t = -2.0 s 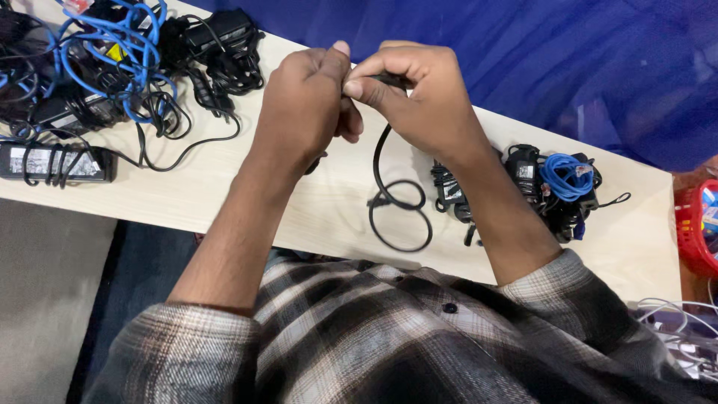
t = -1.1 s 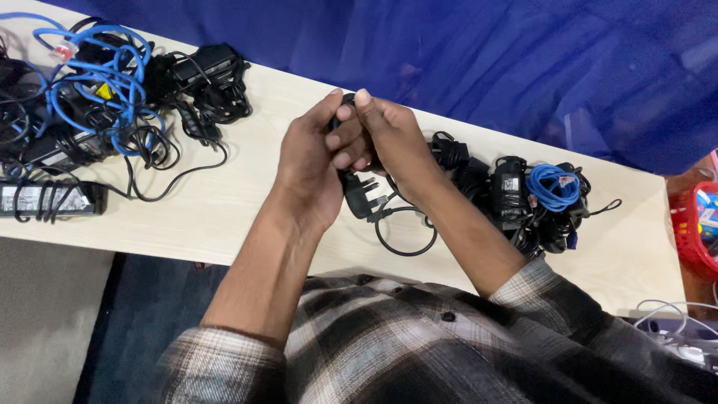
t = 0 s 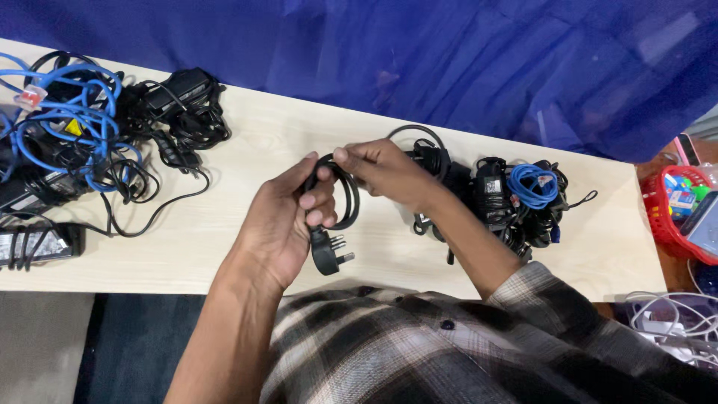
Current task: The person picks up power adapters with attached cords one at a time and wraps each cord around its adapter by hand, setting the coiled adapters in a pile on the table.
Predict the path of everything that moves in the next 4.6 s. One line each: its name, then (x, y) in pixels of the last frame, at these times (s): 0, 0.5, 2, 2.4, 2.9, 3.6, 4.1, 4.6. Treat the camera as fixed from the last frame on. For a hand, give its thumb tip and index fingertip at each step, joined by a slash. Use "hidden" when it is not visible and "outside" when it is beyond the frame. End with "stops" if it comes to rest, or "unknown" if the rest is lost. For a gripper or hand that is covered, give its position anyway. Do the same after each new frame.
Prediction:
thick black power cord with three-pin plug: (334, 202) (322, 194) (297, 201) (278, 199) (333, 193) (323, 183) (263, 184) (328, 194)
left hand: (310, 153)/(326, 175) (307, 141)/(319, 163) (262, 154)/(267, 166) (244, 150)/(267, 184) (303, 141)/(300, 175) (289, 135)/(320, 164) (186, 146)/(220, 165) (263, 158)/(289, 194)
right hand: (334, 149)/(327, 174) (333, 133)/(328, 167) (344, 165)/(359, 192) (307, 237)/(317, 249) (361, 138)/(339, 176) (332, 142)/(343, 183) (313, 173)/(306, 172) (344, 153)/(333, 160)

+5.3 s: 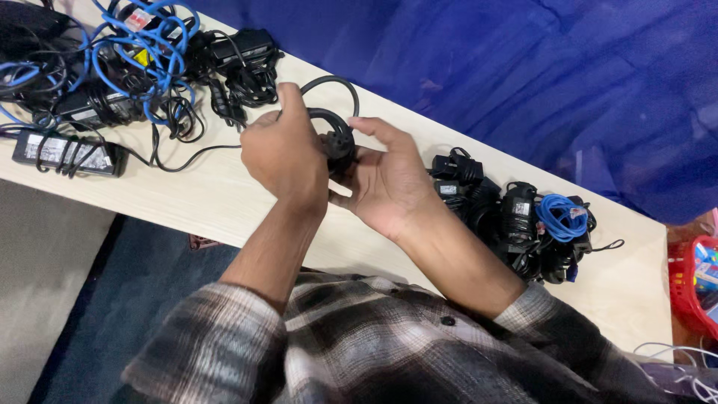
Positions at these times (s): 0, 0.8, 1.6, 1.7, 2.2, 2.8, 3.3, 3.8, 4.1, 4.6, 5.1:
thick black power cord with three-pin plug: (337, 137) (279, 76) (365, 142) (372, 146) (359, 152) (344, 146) (352, 157) (369, 146) (354, 145) (368, 184) (387, 180)
left hand: (288, 86)/(312, 135) outside/(232, 48) (356, 74)/(355, 122) (370, 87)/(357, 132) (345, 95)/(335, 141) (334, 87)/(326, 127) (323, 101)/(333, 130) (340, 91)/(353, 120) (329, 93)/(334, 133) (348, 126)/(336, 156) (377, 116)/(373, 164)
right hand: (356, 132)/(334, 144) (318, 195)/(299, 195) (377, 128)/(360, 112) (371, 123)/(362, 112) (353, 174)/(344, 166) (348, 183)/(339, 177) (346, 174)/(340, 160) (371, 161)/(363, 153) (383, 143)/(365, 150) (359, 140)/(358, 146) (412, 109)/(400, 105)

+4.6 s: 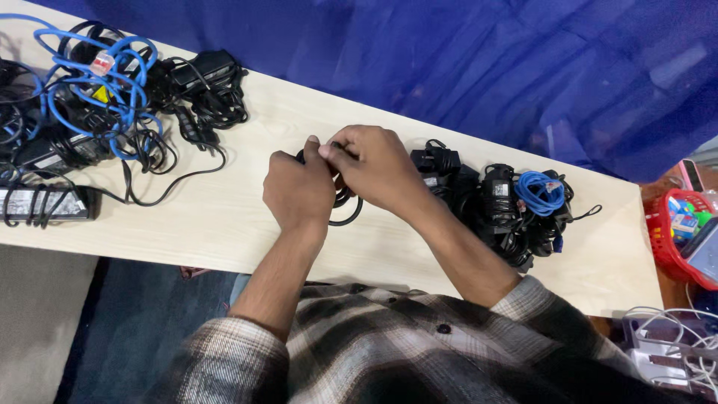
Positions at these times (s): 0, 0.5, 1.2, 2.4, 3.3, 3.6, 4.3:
thick black power cord with three-pin plug: (343, 193) (360, 187) (399, 186) (395, 189) (489, 172) (484, 167) (483, 159)
left hand: (315, 137)/(307, 168) (340, 125)/(346, 172) (392, 172)/(367, 135) (398, 144)/(394, 177) (479, 163)/(464, 152) (470, 165)/(466, 150) (457, 170)/(445, 141)
right hand: (326, 151)/(327, 156) (375, 113)/(363, 110) (377, 162)/(368, 171) (410, 163)/(395, 174) (501, 171)/(490, 167) (493, 172)/(486, 167) (465, 168)/(480, 163)

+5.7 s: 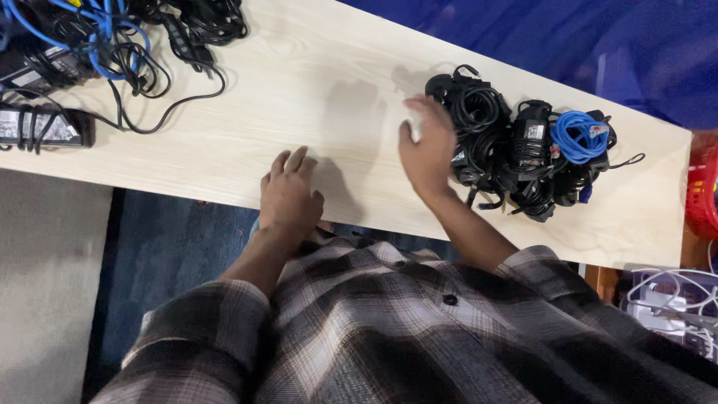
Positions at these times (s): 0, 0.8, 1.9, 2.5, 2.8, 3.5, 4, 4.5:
thick black power cord with three-pin plug: (476, 108) (475, 94) (515, 116) stops
thin black USB cable: (146, 74) (151, 76) (326, 105) (385, 62) (394, 48) (427, 12) (421, 44) (417, 65)
left hand: (314, 194)/(309, 157) (167, 74)/(143, 73) (324, 95)/(322, 101) (362, 70)/(374, 51) (279, 6)/outside (373, 15)/(390, 31) (410, 31)/(404, 14) (424, 52)/(409, 67)
right hand: (406, 125)/(407, 102) (461, 95)/(495, 70) (340, 99)/(336, 107) (398, 68)/(386, 72) (459, 64)/(443, 66) (463, 55)/(455, 51) (461, 55)/(445, 58) (440, 52)/(428, 59)

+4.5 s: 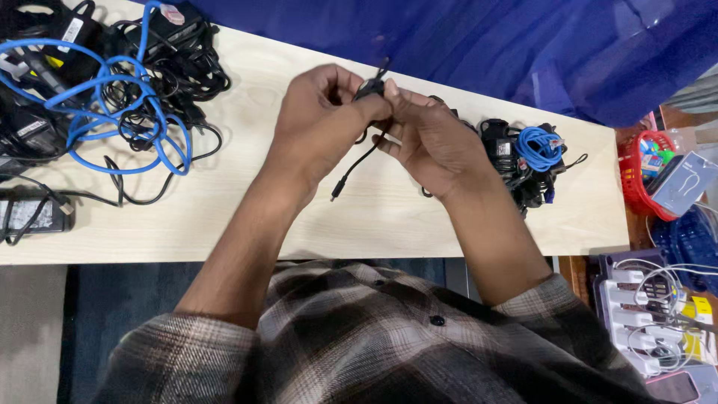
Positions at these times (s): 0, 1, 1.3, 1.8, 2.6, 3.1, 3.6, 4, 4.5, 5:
thin black USB cable: (371, 101) (278, 5) (342, 26) (365, 62) (357, 44) (347, 74) (311, 53) (380, 106) (337, 81) (479, 77)
left hand: (376, 91)/(363, 105) outside outside/(353, 0) (323, 9)/(342, 40) (370, 27)/(365, 19) (331, 62)/(321, 71) (301, 29)/(292, 18) (344, 63)/(364, 60) outside/(95, 3) (338, 106)/(284, 110)
right hand: (392, 88)/(381, 93) (475, 31)/(459, 44) (374, 18)/(359, 19) (410, 45)/(391, 46) (427, 34)/(414, 27) (402, 60)/(414, 47) (370, 63)/(382, 18) (394, 64)/(380, 73) (470, 93)/(472, 105) outside/(504, 28)

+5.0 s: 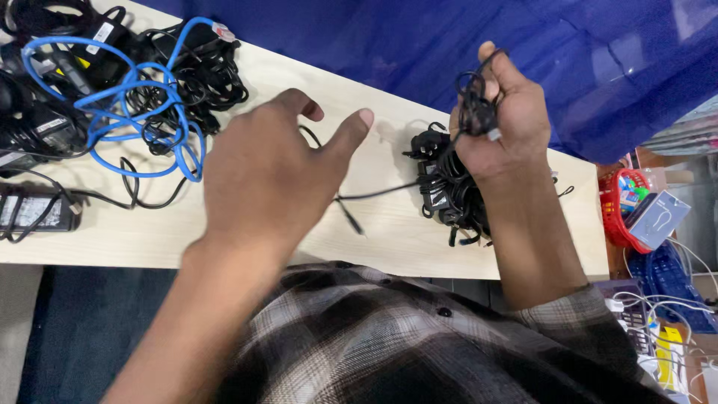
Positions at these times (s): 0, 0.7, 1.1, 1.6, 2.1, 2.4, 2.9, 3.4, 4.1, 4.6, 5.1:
thin black USB cable: (473, 110) (442, 96) (450, 65) (412, 72) (385, 83) (375, 88) (389, 75) (397, 59) (367, 12) (366, 79) (261, 102)
right hand: (496, 45)/(496, 71) (518, 24)/(489, 34) (511, 20)/(500, 23) (459, 36)/(422, 64) (409, 81)/(395, 74) (396, 95)/(393, 88) (420, 64)/(396, 66) (419, 49)/(385, 57) (466, 7)/outside (449, 33)/(426, 45) (421, 92)/(441, 122)

